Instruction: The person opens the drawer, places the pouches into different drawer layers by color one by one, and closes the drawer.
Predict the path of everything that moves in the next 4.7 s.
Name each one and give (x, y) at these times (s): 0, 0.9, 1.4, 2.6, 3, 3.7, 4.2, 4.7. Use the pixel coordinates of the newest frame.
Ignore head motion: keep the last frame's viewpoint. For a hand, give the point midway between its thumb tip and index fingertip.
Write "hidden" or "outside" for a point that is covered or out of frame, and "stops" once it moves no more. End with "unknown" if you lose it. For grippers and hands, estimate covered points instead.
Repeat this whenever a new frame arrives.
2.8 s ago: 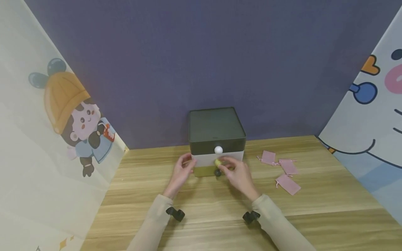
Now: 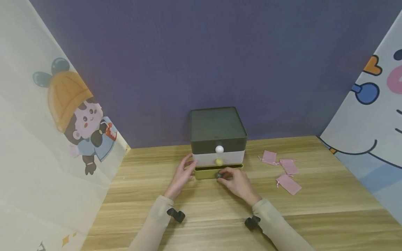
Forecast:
yellow-green drawer with dark knob: (219, 172) (219, 174) (219, 175) (220, 177) (220, 179) stops
right hand: (220, 179) (221, 183) (221, 185) (222, 192) (223, 194) (224, 199) (225, 199) (234, 194)

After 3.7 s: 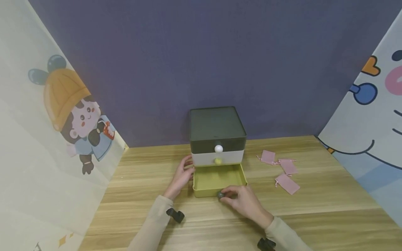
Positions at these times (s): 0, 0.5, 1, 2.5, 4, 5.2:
right hand: (223, 199) (224, 199) (233, 193) (278, 178) (289, 186) (290, 184)

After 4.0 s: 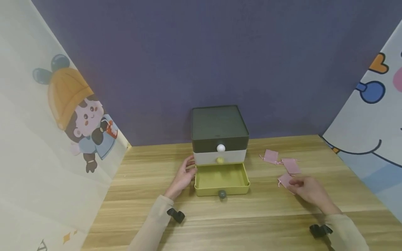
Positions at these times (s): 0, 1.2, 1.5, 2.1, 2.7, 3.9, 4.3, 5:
pink drawstring pouch: (288, 183) (288, 183) (286, 183) (284, 182) (281, 182) (272, 181) (266, 180) (258, 178)
right hand: (293, 186) (293, 184) (291, 184) (288, 183) (285, 182) (275, 183) (269, 182) (262, 180)

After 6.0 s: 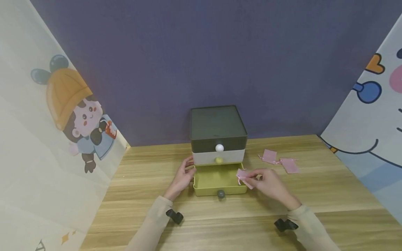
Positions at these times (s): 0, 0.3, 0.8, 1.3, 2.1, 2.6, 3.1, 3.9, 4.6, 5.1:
pink drawstring pouch: (245, 178) (242, 178) (237, 176) (232, 175) (231, 178) stops
right hand: (248, 181) (245, 180) (241, 178) (236, 177) (237, 177) (237, 176) (241, 171) (251, 165) (260, 160) (264, 157)

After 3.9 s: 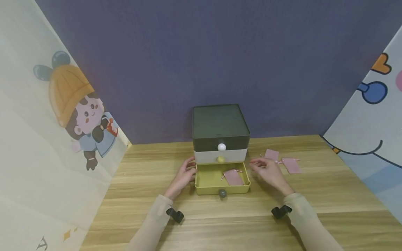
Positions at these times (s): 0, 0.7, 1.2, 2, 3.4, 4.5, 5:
pink drawstring pouch: (271, 155) (271, 155) (271, 155) (271, 155) (270, 159) (265, 164) (262, 165)
right hand: (253, 165) (262, 160) (266, 157) (273, 157) (274, 162) (269, 164) (265, 165)

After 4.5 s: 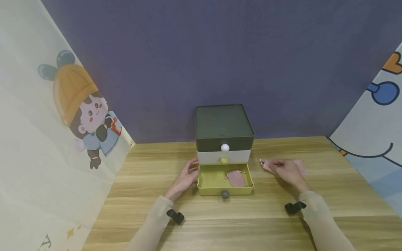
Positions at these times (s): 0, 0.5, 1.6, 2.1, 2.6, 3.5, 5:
pink drawstring pouch: (269, 166) (266, 167) (261, 171) (258, 173) (252, 175) (242, 176) (233, 175)
right hand: (273, 165) (269, 167) (264, 171) (260, 174) (255, 176) (245, 178) (235, 177)

